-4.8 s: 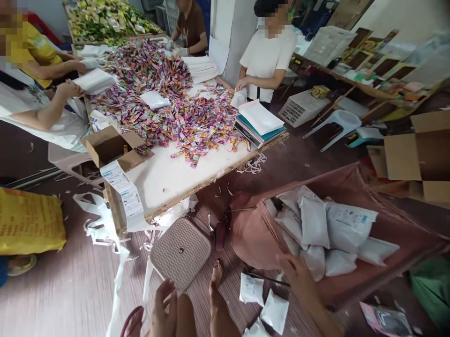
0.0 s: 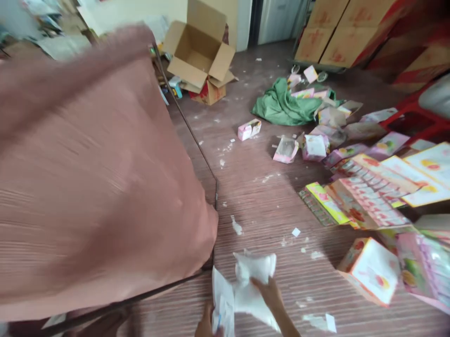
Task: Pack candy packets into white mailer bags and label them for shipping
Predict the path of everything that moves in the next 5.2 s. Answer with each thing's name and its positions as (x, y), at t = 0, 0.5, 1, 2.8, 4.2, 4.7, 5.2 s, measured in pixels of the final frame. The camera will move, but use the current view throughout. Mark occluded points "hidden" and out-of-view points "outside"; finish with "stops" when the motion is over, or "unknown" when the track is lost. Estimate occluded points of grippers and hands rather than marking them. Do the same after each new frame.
brown woven sack: (105, 187) (105, 187) (105, 187) (100, 160) hidden (125, 173) (137, 145)

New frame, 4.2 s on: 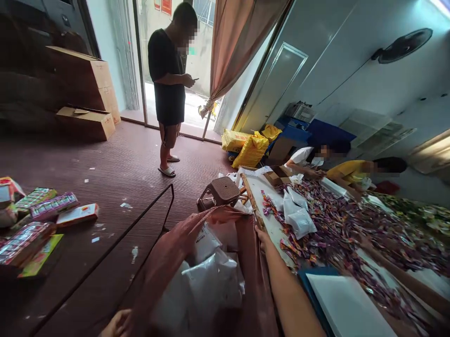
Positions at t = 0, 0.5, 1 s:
brown woven sack: hidden (195, 274) (183, 323)

